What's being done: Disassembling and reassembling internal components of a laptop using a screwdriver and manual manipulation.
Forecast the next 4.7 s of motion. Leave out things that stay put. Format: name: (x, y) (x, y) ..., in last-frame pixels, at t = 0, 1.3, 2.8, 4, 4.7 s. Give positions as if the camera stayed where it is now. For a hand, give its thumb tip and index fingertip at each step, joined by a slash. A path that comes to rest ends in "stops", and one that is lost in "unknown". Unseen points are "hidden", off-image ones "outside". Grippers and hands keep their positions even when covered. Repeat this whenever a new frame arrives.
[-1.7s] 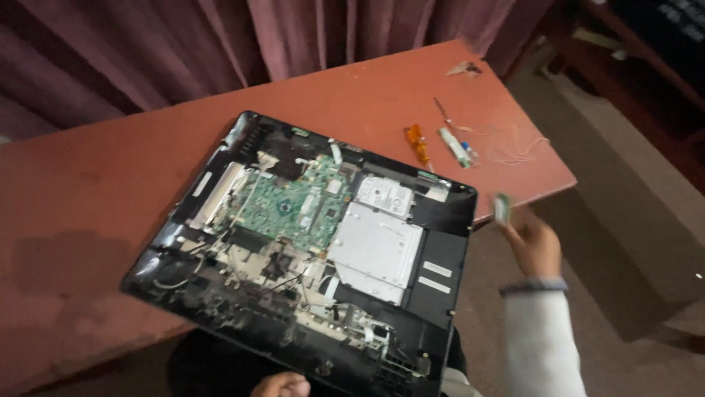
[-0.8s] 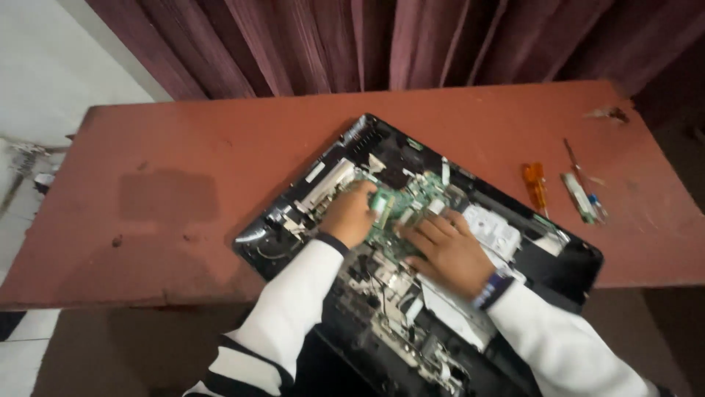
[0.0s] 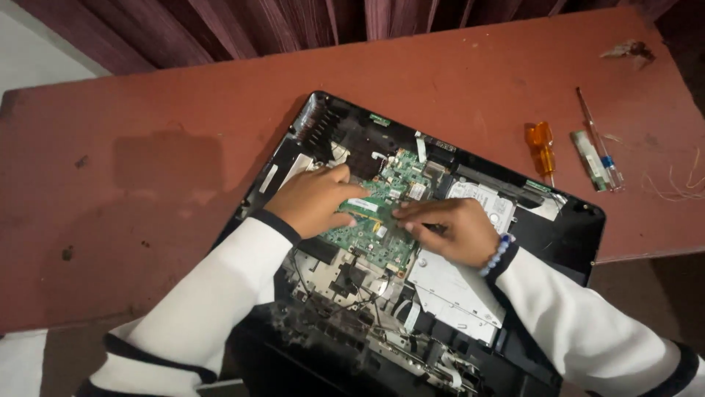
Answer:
green RAM module: (365, 210) (365, 219) (380, 223) (377, 223) (385, 226)
left hand: (348, 222)/(358, 199) (347, 235)/(383, 189) (364, 236)/(382, 203) (367, 238)/(390, 201) (371, 235)/(370, 221)

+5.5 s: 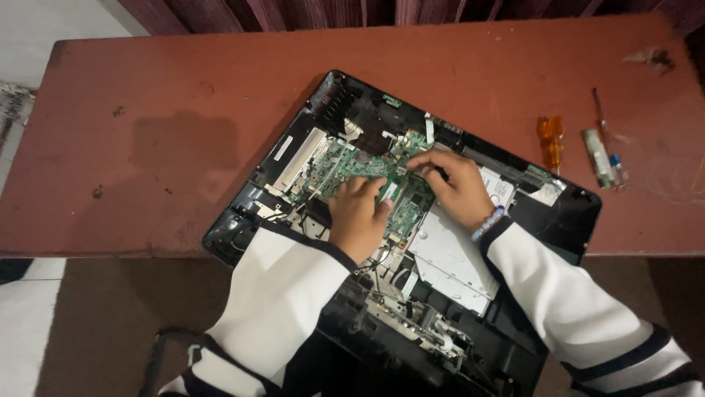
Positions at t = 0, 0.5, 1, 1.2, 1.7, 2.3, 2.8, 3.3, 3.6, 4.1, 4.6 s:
open black laptop chassis: (405, 239) (405, 239) (405, 239) (405, 239) (393, 220) (376, 207) (375, 192) (380, 189) (386, 190) (392, 182) (390, 185)
green RAM module: (391, 193) (393, 197) (387, 201) (383, 204) (359, 195) stops
gray display cable with flat connector: (308, 198) (308, 198) (308, 198) (308, 198) (308, 198) (308, 198) (304, 212) (297, 231) (291, 248) (203, 313) (205, 268)
left hand: (387, 200)/(385, 185) (377, 197)/(388, 186) (243, 265)/(236, 239) (223, 276)/(210, 254) (215, 280)/(183, 252) (269, 345)/(236, 329) (318, 253)/(296, 252) (301, 237)/(293, 225) (292, 267)/(301, 266) (214, 340)/(214, 337) (277, 264)/(283, 260)
right hand: (425, 168)/(410, 160) (421, 174)/(409, 168) (414, 194)/(390, 189) (409, 206)/(388, 191) (558, 330)/(541, 321) (549, 225)/(553, 210) (547, 232)/(549, 214) (554, 230)/(553, 214) stops

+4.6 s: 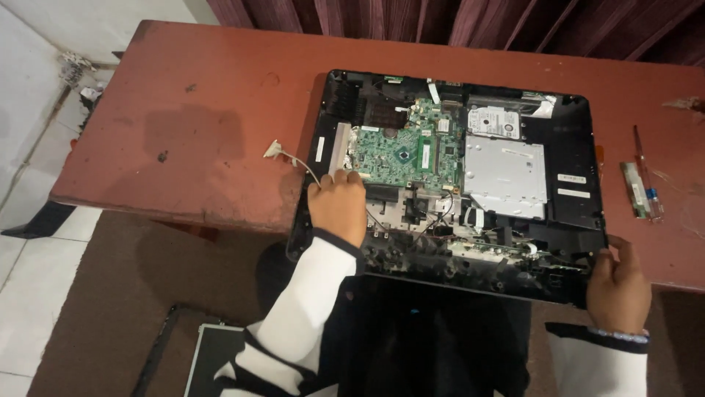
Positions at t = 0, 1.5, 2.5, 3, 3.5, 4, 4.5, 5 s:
narrow silver and green circuit board: (636, 190) (636, 190) (636, 190) (636, 190) (636, 190) (636, 190) (681, 180) (674, 160)
left hand: (345, 189)/(350, 189) (352, 187)/(356, 177) (343, 187)/(353, 172) (341, 164)/(350, 165) (349, 177)/(353, 176) (378, 187)/(366, 180) (383, 223)/(374, 190) (405, 293)/(400, 272)
right hand: (607, 255)/(606, 242) (609, 259)/(607, 240) (606, 257)/(607, 239) (609, 264)/(607, 244) (610, 263)/(610, 244) (598, 258)/(613, 245) (666, 211)/(668, 204) (670, 179)/(673, 175)

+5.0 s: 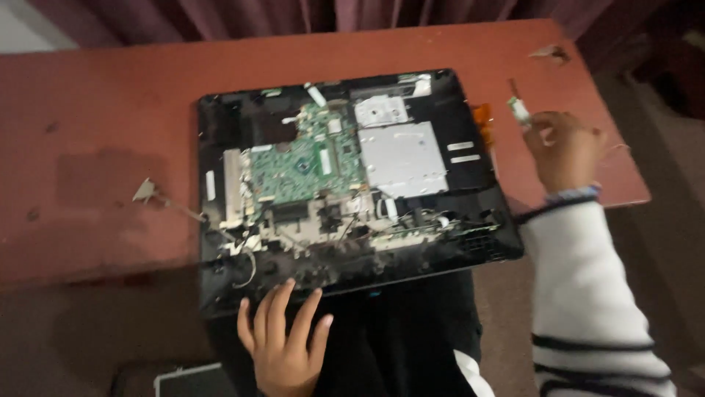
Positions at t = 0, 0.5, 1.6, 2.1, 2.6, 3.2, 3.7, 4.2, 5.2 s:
narrow silver and green circuit board: (522, 116) (368, 302) (329, 225) (303, 208) (331, 226) (330, 234) (329, 232) (331, 238) hidden
left hand: (327, 315)/(318, 294) (368, 311)/(364, 301) (327, 239)/(325, 224) (309, 220)/(307, 204) (331, 241)/(331, 227) (323, 245)/(327, 237) (322, 246)/(326, 239) (328, 248)/(330, 237) (338, 240)/(340, 232)
right hand: (529, 130)/(530, 126) (364, 299)/(368, 295) (383, 259)/(378, 239) (355, 214)/(358, 209) (349, 209)/(350, 201) (347, 209)/(350, 201) (343, 229)/(332, 193) (344, 238)/(322, 193) (349, 255)/(355, 239)

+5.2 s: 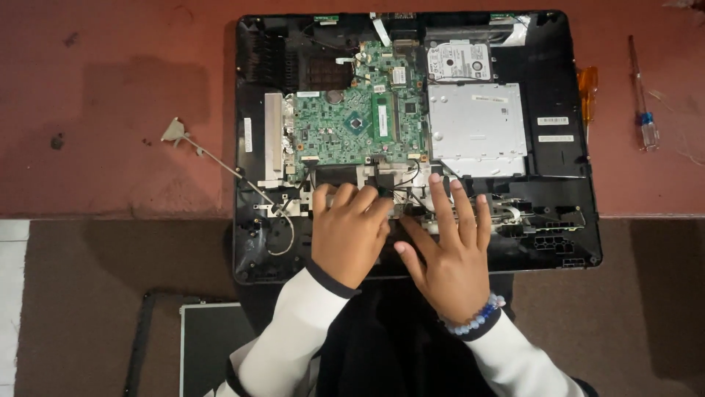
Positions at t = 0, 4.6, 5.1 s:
orange-handled screwdriver: (587, 105) (572, 376) outside
left hand: (381, 216)/(386, 209) (410, 298)/(410, 323) (407, 326)/(417, 329)
right hand: (395, 239)/(403, 220) (599, 341)/(598, 361) unknown

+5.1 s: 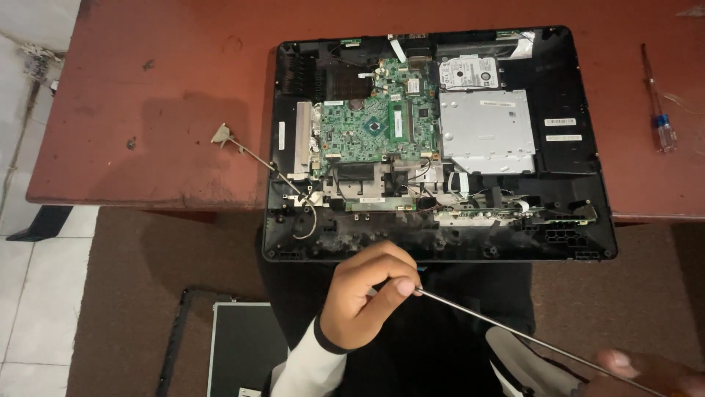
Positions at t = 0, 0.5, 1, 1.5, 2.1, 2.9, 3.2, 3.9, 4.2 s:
orange-handled screwdriver: (573, 357) (563, 309) (377, 152) (377, 149) (377, 153) (367, 162) (374, 165) (383, 177) (367, 184)
left hand: (408, 279)/(420, 290) (400, 252)/(395, 246) (354, 198)/(353, 194) (355, 197)/(354, 202) (354, 199)/(354, 203) (353, 200)/(347, 204) (356, 201)/(351, 198) (354, 203)/(355, 205) (356, 201)/(354, 204)

